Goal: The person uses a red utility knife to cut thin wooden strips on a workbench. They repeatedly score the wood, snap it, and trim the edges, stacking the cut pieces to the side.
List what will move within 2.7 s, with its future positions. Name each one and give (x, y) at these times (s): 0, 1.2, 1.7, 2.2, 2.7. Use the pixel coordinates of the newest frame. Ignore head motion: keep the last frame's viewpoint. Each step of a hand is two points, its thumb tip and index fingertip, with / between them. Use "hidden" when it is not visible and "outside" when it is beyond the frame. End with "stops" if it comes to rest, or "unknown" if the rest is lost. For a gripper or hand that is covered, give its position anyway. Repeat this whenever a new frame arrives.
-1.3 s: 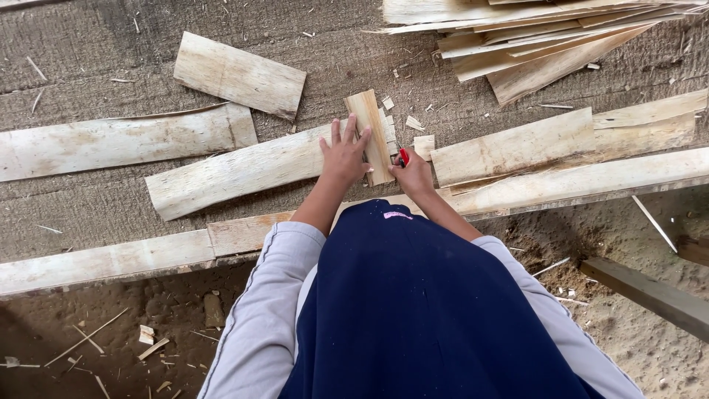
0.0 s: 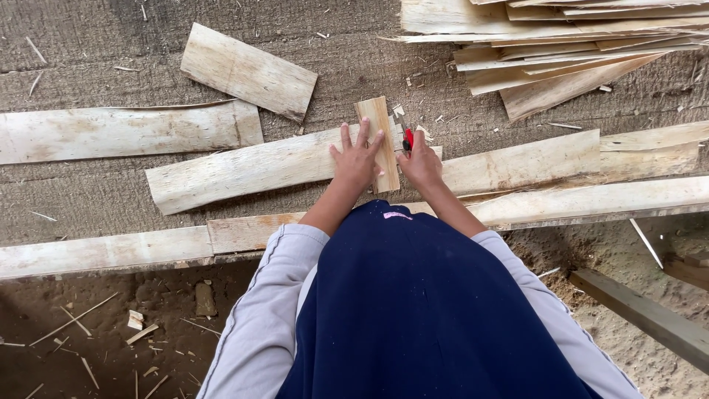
red utility knife: (408, 140) (398, 138) (396, 136) (399, 161) (402, 180)
right hand: (398, 155)/(409, 142) (388, 146)/(401, 144) (386, 147)/(400, 143) (389, 171)/(402, 168) (392, 193)/(405, 191)

